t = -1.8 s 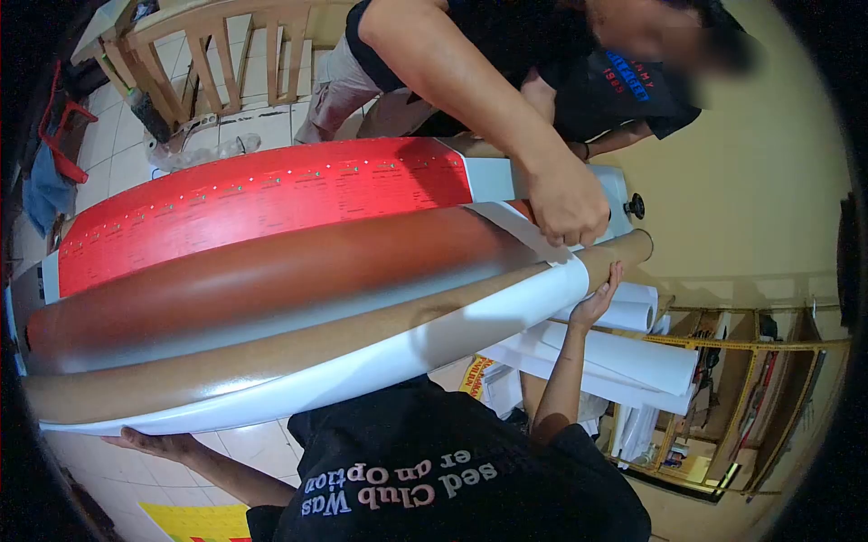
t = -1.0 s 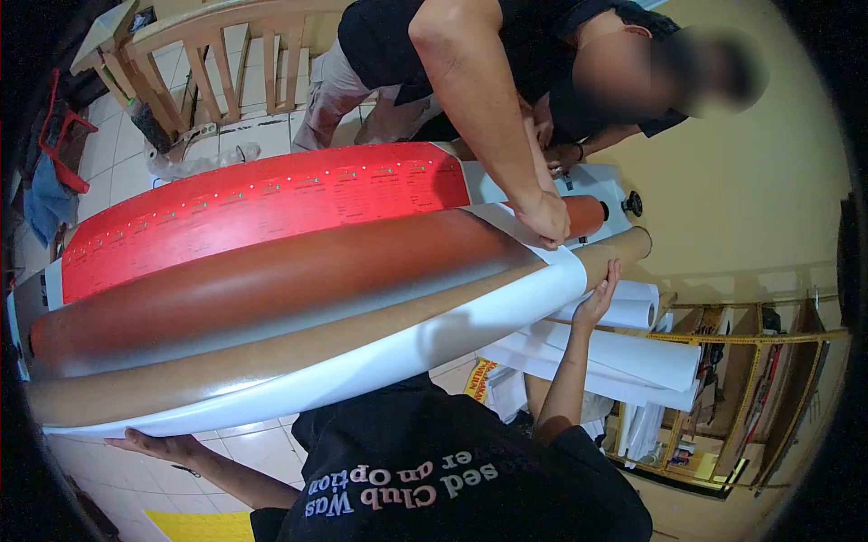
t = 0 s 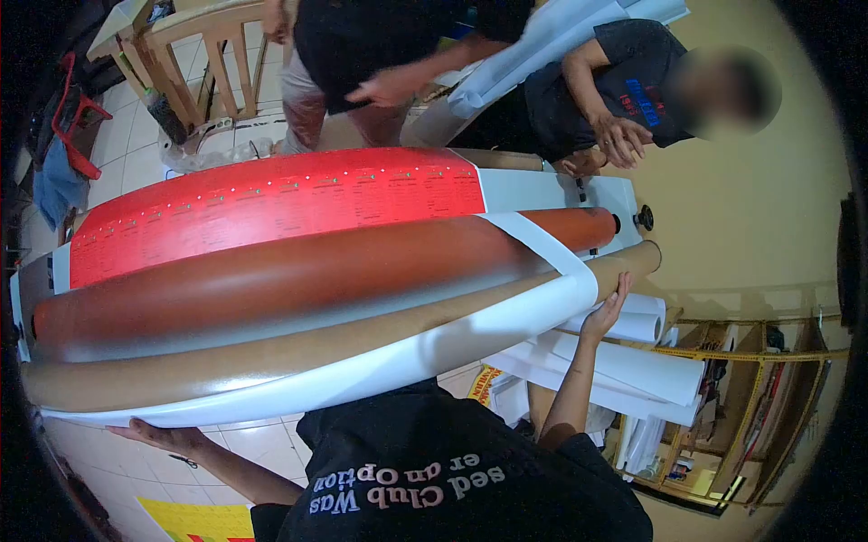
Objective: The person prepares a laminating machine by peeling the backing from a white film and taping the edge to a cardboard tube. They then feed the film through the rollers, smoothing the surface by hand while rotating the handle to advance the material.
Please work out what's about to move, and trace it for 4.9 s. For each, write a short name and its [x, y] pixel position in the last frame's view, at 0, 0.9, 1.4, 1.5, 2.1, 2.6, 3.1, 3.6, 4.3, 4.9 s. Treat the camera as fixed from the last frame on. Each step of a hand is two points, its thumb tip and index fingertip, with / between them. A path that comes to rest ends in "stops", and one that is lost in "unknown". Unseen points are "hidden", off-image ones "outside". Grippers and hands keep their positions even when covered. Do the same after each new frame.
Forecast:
white film backing sheet: [387, 366] [396, 363] [441, 339] [437, 337] [489, 346] [483, 343] [480, 344] [478, 346] stops
left hand: [129, 420]/[107, 418] [128, 419]/[112, 419] [126, 420]/[111, 426] [124, 418]/[110, 430] [309, 422]/[250, 440] [305, 382]/[241, 410] [312, 381]/[244, 409] [309, 382]/[241, 407] [311, 380]/[242, 407] [317, 380]/[243, 409]
right hand: [616, 293]/[621, 274] [615, 291]/[621, 275] [562, 315]/[570, 294] [555, 323]/[563, 298] [559, 328]/[569, 301] [558, 329]/[570, 305] stops

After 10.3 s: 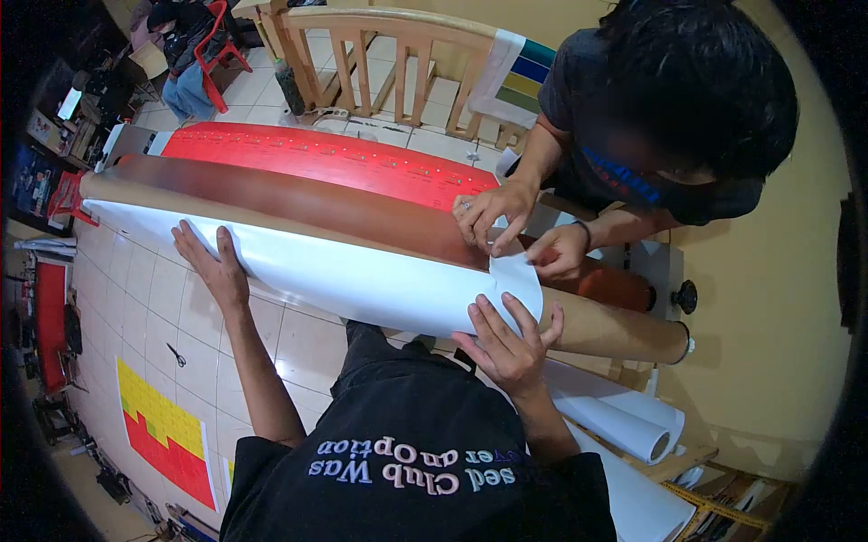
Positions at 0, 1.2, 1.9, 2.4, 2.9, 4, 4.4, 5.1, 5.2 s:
white film backing sheet: [339, 282] [299, 270] [257, 245] [260, 245] [256, 243] [292, 287] [251, 244] stops
right hand: [461, 336]/[472, 309] [462, 336]/[475, 313] [458, 327]/[480, 310] [456, 323]/[492, 310] [435, 320]/[488, 309] unknown

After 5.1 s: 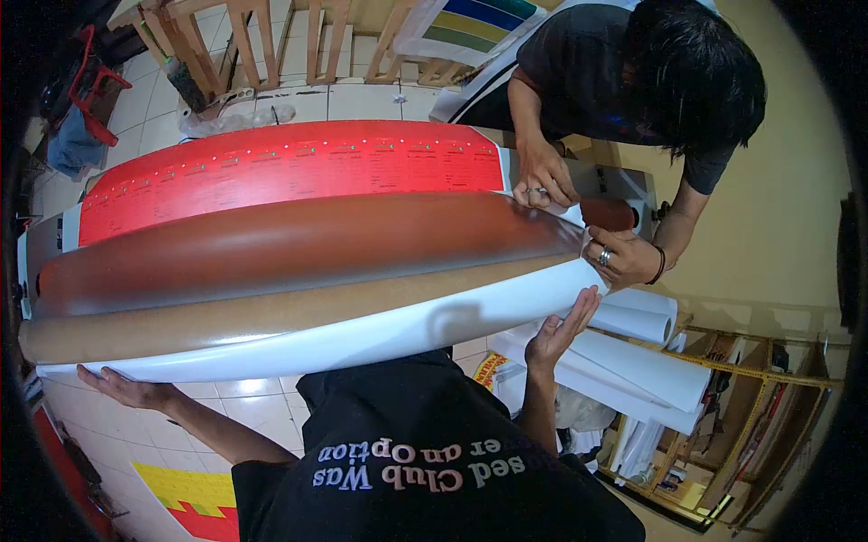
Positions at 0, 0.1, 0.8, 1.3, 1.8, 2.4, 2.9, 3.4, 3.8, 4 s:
white film backing sheet: [373, 339] [373, 339] [382, 338] [410, 333] [389, 315] [424, 332] [374, 356] [396, 338] [397, 337] [383, 338]
left hand: [112, 360]/[83, 364] [116, 360]/[85, 366] [99, 375]/[82, 360] [99, 372]/[83, 359] [100, 375]/[79, 366] [101, 379]/[78, 368] [117, 393]/[89, 403] [462, 371]/[488, 340] [455, 365]/[480, 338] [452, 373]/[476, 345]
right hand: [554, 315]/[586, 288] [554, 316]/[586, 287] [551, 317]/[583, 290] [600, 317]/[612, 310] [578, 360]/[584, 350] [534, 321]/[558, 287] [521, 329]/[559, 300] [527, 332]/[560, 303] [572, 315]/[601, 286] [565, 314]/[601, 290]

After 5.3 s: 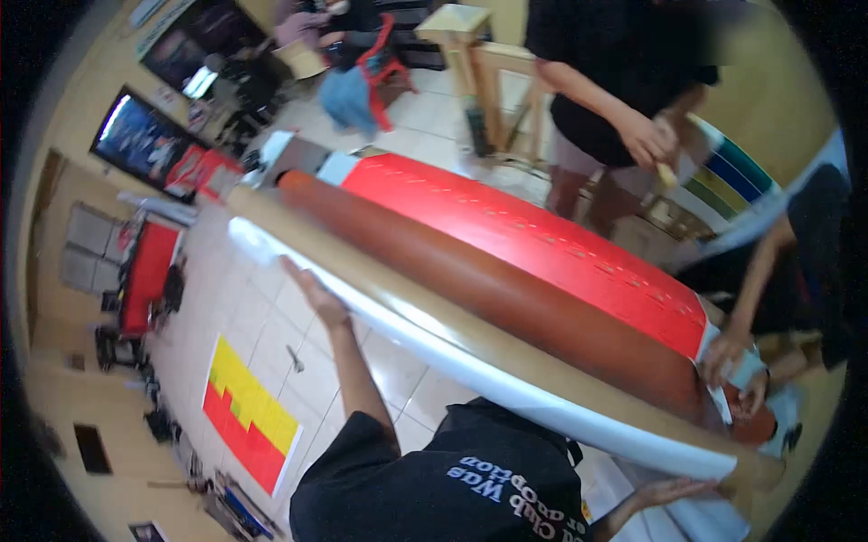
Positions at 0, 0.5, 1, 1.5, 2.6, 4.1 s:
white film backing sheet: [434, 355] [438, 355] [564, 411] [561, 409] [544, 400] [542, 400]

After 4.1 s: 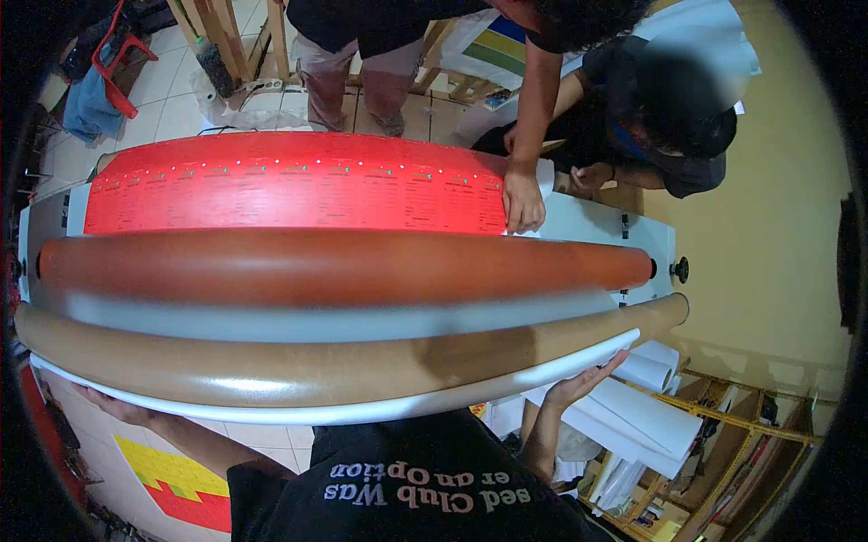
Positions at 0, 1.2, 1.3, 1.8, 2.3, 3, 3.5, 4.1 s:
white film backing sheet: [377, 409] [378, 412] [381, 411] [386, 411] [381, 411] [386, 410] [386, 409] [233, 429]

